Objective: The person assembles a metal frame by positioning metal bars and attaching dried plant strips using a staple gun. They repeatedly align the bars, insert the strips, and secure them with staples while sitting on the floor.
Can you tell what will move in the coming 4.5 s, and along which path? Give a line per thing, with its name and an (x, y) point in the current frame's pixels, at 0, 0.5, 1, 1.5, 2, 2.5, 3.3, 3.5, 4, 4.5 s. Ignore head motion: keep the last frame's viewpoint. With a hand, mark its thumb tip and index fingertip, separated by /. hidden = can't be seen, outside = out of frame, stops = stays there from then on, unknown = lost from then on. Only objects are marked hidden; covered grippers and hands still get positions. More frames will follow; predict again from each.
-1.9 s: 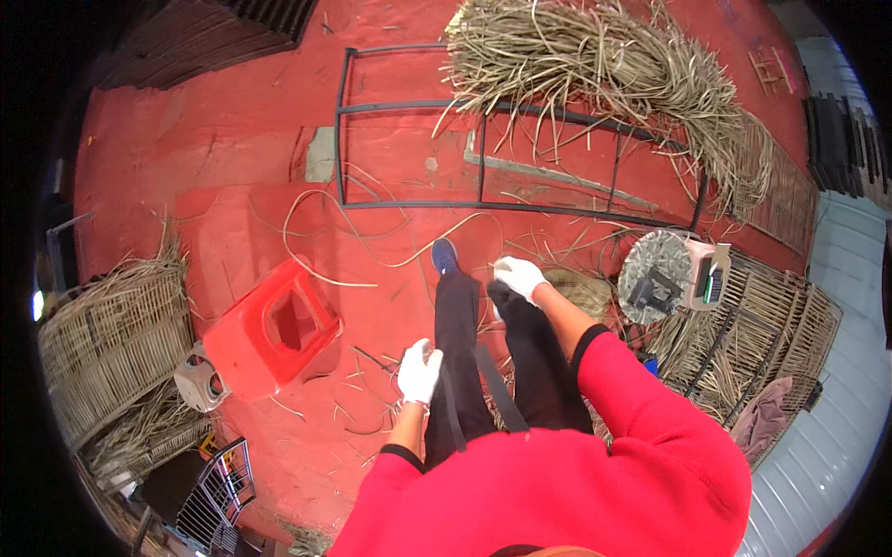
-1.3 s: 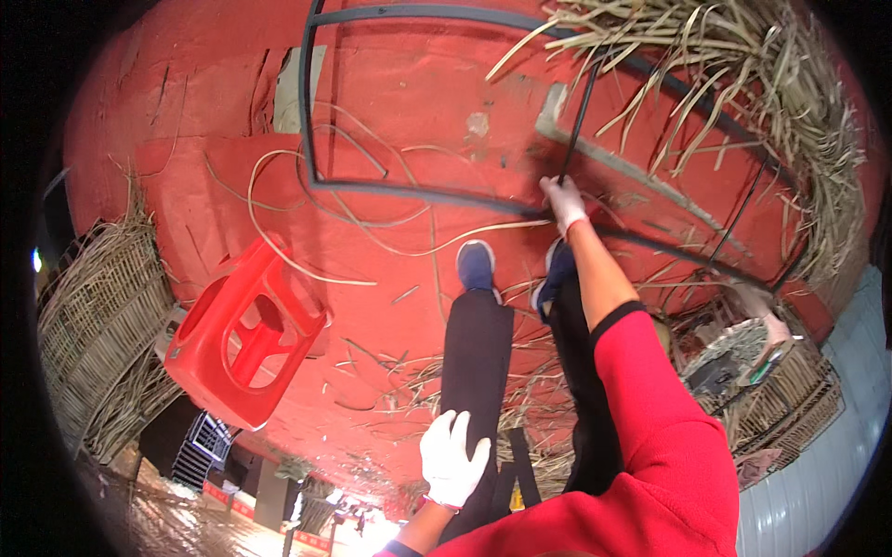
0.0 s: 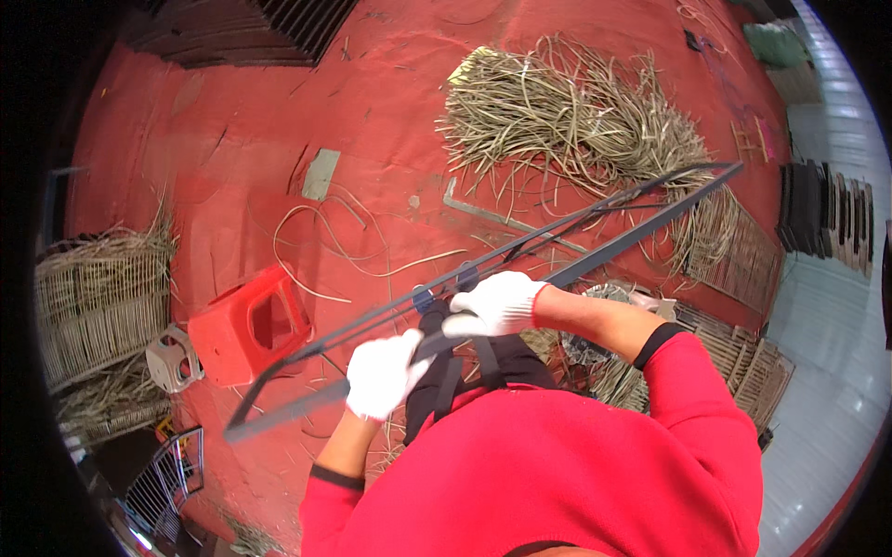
dark metal frame: (481, 292) (460, 365) (360, 268) (367, 168) (367, 142) (358, 170) (392, 163) (403, 169) (405, 220) (384, 332)
tied bundle of dried plant strips: (592, 128) (592, 128) (592, 128) (592, 128) (592, 128) (554, 134) (552, 179) (537, 208) (455, 374) (455, 374)
left hand: (434, 360)/(415, 347) (343, 469)/(321, 459) (356, 373)/(348, 371) (355, 313)/(353, 323) (343, 327)/(335, 354) (322, 339)/(324, 348) (334, 312)/(334, 316) (337, 306)/(337, 312) (339, 294)/(342, 300) (390, 332)/(386, 337)
right hand: (456, 332)/(465, 312) (410, 401)/(412, 394) (343, 379)/(339, 374) (558, 205)/(559, 199) (589, 131)/(594, 131) (587, 127)/(587, 133) (593, 229)/(599, 238) (567, 251)/(567, 253) (547, 332)/(545, 334) (546, 339)/(543, 334)

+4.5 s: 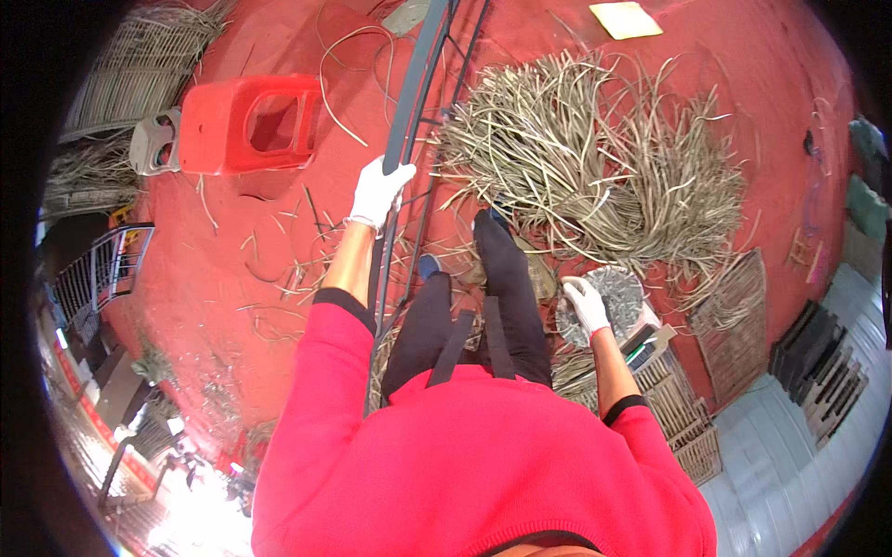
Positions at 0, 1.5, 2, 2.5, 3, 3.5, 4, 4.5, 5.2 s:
dark metal frame: (418, 146) (374, 367) (376, 332) (394, 315) (417, 320) (409, 336) (450, 342) (445, 308) (429, 296)
left hand: (413, 168)/(404, 174) (361, 398)/(355, 399) (400, 353)/(388, 342) (479, 466)/(487, 465) (457, 451)/(460, 446) (417, 417)/(413, 410) (374, 417)/(363, 404) (361, 385)/(360, 369) (393, 379)/(387, 371)
right hand: (565, 285)/(562, 279) (473, 351)/(479, 380) (457, 290)/(461, 305) (491, 295)/(488, 302) (480, 305)/(478, 312) (473, 334)/(474, 334) (530, 369)/(529, 377) (551, 351)/(551, 358) (554, 332)/(558, 340)

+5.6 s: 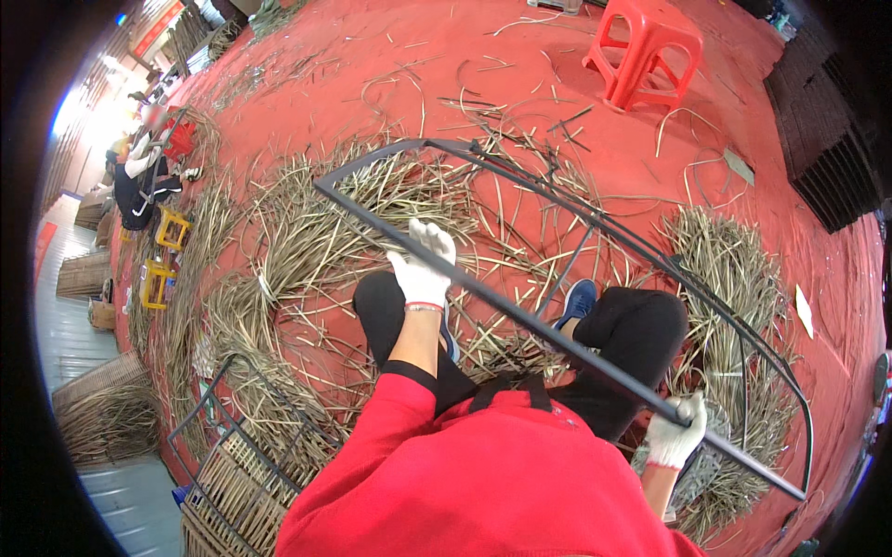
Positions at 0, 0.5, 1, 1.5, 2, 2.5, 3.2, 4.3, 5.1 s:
dark metal frame: (585, 278) (586, 259) (593, 200) (554, 177) (577, 170) (598, 265) (622, 278) (632, 305) (675, 294)
left hand: (387, 248)/(412, 222) (384, 171)/(396, 163) (359, 44)/(374, 39) (285, 37)/(306, 19) (341, 102)/(334, 96) (466, 296)/(455, 276) (300, 292)/(327, 288) (410, 356)/(426, 352) (481, 353)/(508, 346)
right hand: (708, 394)/(698, 415) (806, 303)/(793, 336) (851, 213)/(855, 230) (824, 98)/(833, 137) (805, 140)/(802, 140) (744, 281)/(724, 272) (733, 296)/(719, 290) (722, 336)/(712, 337) (779, 270)/(768, 272)

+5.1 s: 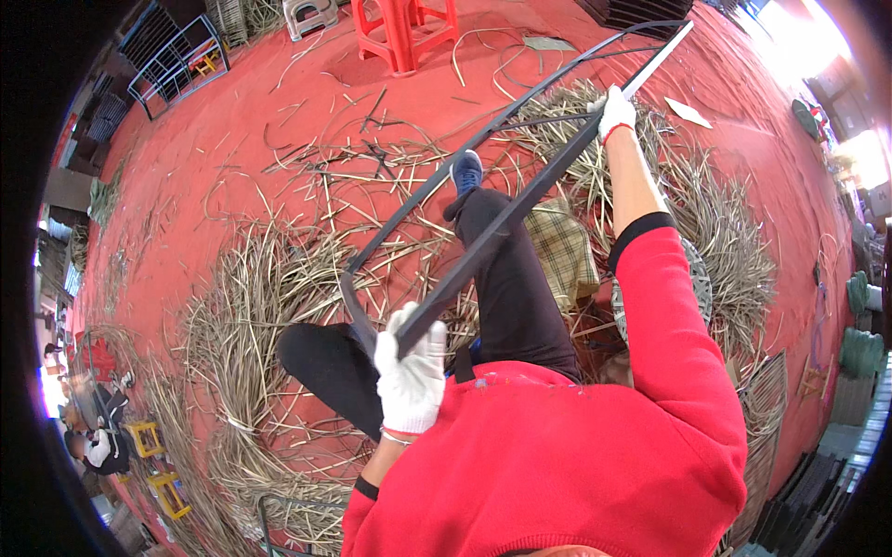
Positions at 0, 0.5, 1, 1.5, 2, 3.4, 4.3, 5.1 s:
dark metal frame: (516, 167) (501, 178) (485, 203) (482, 204) (480, 192) (455, 119) (433, 146) (479, 66)
left hand: (377, 334)/(398, 313) (358, 333)/(383, 312) (384, 348)/(411, 349) (394, 359)/(421, 367) (417, 365)/(427, 369) (296, 159)/(294, 168) (276, 200)/(307, 197) (248, 79)/(250, 97)
right hand: (614, 84)/(605, 94) (527, 175)/(512, 178) (561, 209)/(535, 212) (527, 268)/(524, 263) (529, 276)/(526, 276) (533, 242)/(522, 246) (530, 266)/(528, 271) (502, 248)/(503, 256)

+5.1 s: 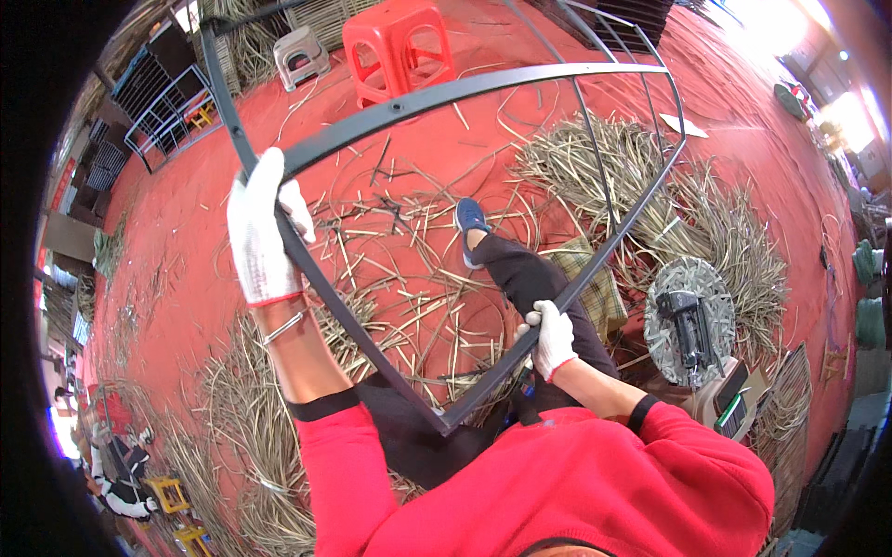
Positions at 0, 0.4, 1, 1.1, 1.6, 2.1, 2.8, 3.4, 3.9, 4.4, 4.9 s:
dark metal frame: (516, 125) (529, 70) (485, 173) (484, 185) (497, 213) (446, 235) (399, 213) (420, 207) (444, 238) (406, 348) (389, 370)
left hand: (271, 150)/(275, 171) (276, 64)/(285, 82) (318, 303)/(340, 294) (324, 321)/(345, 306) (298, 318)/(301, 329) (297, 369)/(306, 373) (271, 334)/(277, 346) (283, 318)/(286, 324) (378, 356)/(357, 348) (388, 401)/(370, 390) (471, 492)/(477, 488)
right hand: (541, 302)/(542, 310) (477, 241)/(473, 253) (479, 196)/(465, 210) (479, 170)/(465, 186) (454, 225)/(451, 238) (406, 266)/(407, 273) (445, 366)/(439, 341) (495, 384)/(509, 370) (504, 368)/(506, 362) (487, 435)/(474, 397) (472, 401)/(468, 396)

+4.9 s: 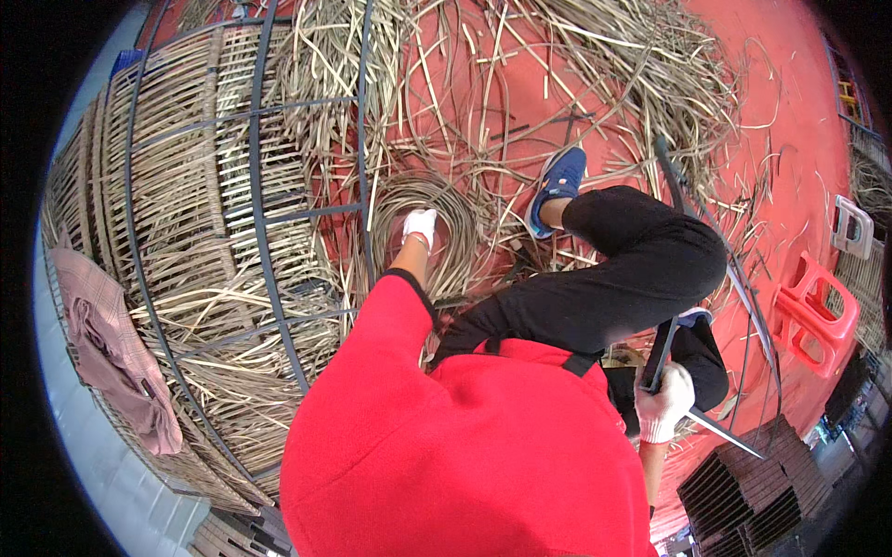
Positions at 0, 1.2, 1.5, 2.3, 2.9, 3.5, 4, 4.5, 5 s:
dark metal frame: (711, 313) (722, 401) (724, 402) (728, 313) (727, 286) (731, 299) (738, 371) (722, 444) (722, 444)
single dried plant strip: hidden hidden hidden (440, 106) (473, 107) (488, 95) (644, 205) (695, 401) (642, 377)
left hand: (432, 209)/(431, 213) (454, 237)/(449, 240) (446, 227)/(434, 235) (477, 163)/(465, 154) (479, 157)/(450, 151) (486, 108)/(483, 100) (689, 145)/(700, 136) (680, 365)/(686, 359) (644, 319)/(647, 324)
right hand: (643, 368)/(657, 378) (625, 365)/(648, 368) (635, 377)/(656, 380) (648, 375)/(656, 376) (644, 386)/(655, 382) (648, 377)/(656, 375) (633, 378)/(662, 364) (669, 446)/(670, 422) (617, 422)/(626, 408)

